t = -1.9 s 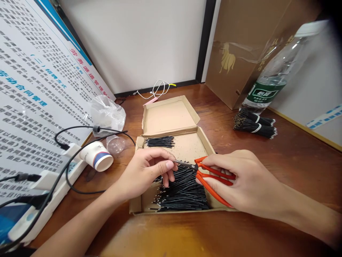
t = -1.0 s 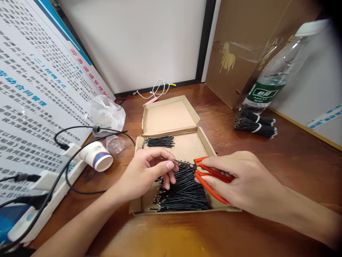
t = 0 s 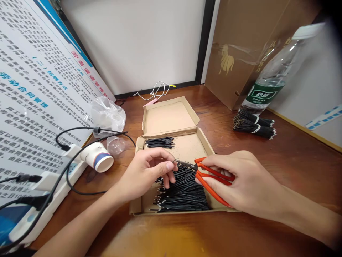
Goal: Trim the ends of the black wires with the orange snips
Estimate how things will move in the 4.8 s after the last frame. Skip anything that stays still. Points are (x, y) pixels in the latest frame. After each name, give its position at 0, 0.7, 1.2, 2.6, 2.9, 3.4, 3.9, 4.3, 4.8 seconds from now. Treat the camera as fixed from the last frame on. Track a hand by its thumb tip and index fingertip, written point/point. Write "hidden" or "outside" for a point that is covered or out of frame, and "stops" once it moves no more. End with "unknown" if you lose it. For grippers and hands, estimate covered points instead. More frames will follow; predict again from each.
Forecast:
orange-handled snips: (208, 176) (209, 176) (209, 175) (209, 165) (217, 152) (231, 144) (227, 145) (224, 145) (223, 149)
short black wire: (171, 163) (171, 164) (171, 163) (163, 152) stops
left hand: (178, 163)/(176, 168) (176, 165)/(179, 169) (176, 163)/(179, 169) (164, 151)/(170, 153) (163, 155)/(170, 156) (168, 162)/(170, 165) (169, 169)/(169, 171) stops
right hand: (204, 174)/(200, 174) (204, 175)/(199, 174) (204, 171)/(200, 173) (202, 162)/(202, 166) (208, 149)/(211, 152) (221, 150)/(223, 148) unknown

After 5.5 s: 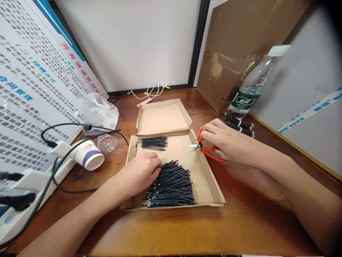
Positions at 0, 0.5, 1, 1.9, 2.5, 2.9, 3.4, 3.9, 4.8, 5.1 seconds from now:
orange-handled snips: (208, 146) (208, 144) (211, 149) (221, 132) (212, 144) (212, 143) (214, 141) (216, 137) (193, 165) (190, 174)
short black wire: hidden hidden (165, 167) (162, 165) (162, 160) (163, 160) (162, 166) (157, 172) (158, 157) (160, 161)
left hand: (158, 166)/(160, 171) (158, 167)/(159, 171) (158, 167)/(160, 170) (158, 164)/(159, 168) (158, 164)/(159, 168) (160, 163)/(161, 170) (162, 166)/(162, 170) (153, 169)/(155, 177) (161, 155)/(164, 159) (163, 158)/(162, 164)
right hand: (206, 144)/(204, 144) (205, 143)/(201, 139) (215, 146)/(207, 147) (215, 135)/(211, 137) (209, 143)/(207, 144) (209, 142)/(208, 144) (211, 139)/(210, 142) (213, 137)/(212, 138) (185, 168)/(191, 167) (183, 175)/(191, 176)

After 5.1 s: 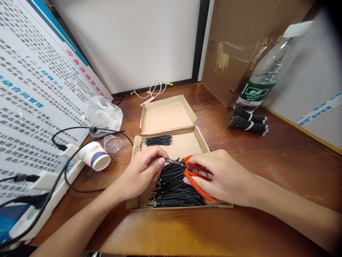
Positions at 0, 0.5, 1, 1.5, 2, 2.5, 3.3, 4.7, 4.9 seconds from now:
right hand: (187, 176)/(196, 176) (190, 172)/(196, 175) (192, 168)/(191, 172) (192, 170)/(193, 174) (192, 167)/(191, 170) (192, 170)/(195, 176) (191, 169)/(197, 175) (191, 173)/(197, 179) (192, 172)/(200, 180)

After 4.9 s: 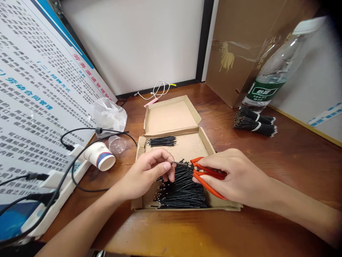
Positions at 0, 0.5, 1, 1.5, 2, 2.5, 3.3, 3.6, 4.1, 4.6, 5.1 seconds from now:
orange-handled snips: (204, 174) (205, 175) (205, 174) (205, 174) (205, 175) (205, 175) (204, 167) (207, 160) (234, 126) (220, 139) (221, 136)
short black wire: (171, 165) (171, 165) (171, 164) (171, 164) (171, 165) (171, 165) (162, 156) (163, 139) hidden hidden hidden
left hand: (174, 164)/(172, 167) (174, 164)/(172, 166) (173, 163)/(171, 166) (173, 165)/(171, 167) (174, 165)/(170, 166) (175, 166)/(170, 166) (168, 157)/(165, 158) (161, 139)/(163, 141) (161, 147)/(164, 150) (175, 168)/(174, 168) (171, 164)/(171, 169)
right hand: (198, 173)/(206, 182) (198, 175)/(204, 182) (197, 174)/(206, 181) (199, 174)/(207, 181) (199, 173)/(207, 181) (200, 175)/(209, 182) (198, 165)/(197, 168) (197, 158)/(205, 169) (225, 125)/(222, 127) (218, 140)/(214, 140) (220, 138)/(216, 136)

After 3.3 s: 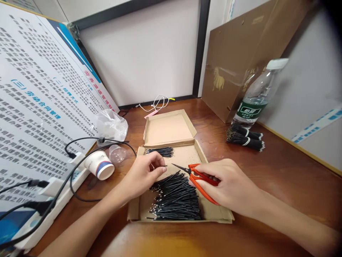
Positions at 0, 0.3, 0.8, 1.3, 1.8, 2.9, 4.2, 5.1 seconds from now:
orange-handled snips: (200, 178) (202, 172) (226, 141) (215, 152) (216, 150) (212, 154) (204, 177) (206, 182)
short black wire: (161, 166) (162, 150) hidden hidden hidden hidden hidden hidden
left hand: (166, 167)/(164, 168) (161, 149)/(162, 151) (160, 157)/(163, 161) (173, 178)/(172, 178) (169, 175)/(169, 180) (169, 174)/(172, 179) (174, 169)/(175, 171) (177, 174)/(176, 177)
right hand: (194, 176)/(193, 179) (193, 170)/(201, 180) (218, 140)/(216, 141) (213, 153)/(210, 153) (215, 151)/(211, 149) (206, 155)/(202, 154) (198, 176)/(206, 183) (198, 180)/(216, 189)

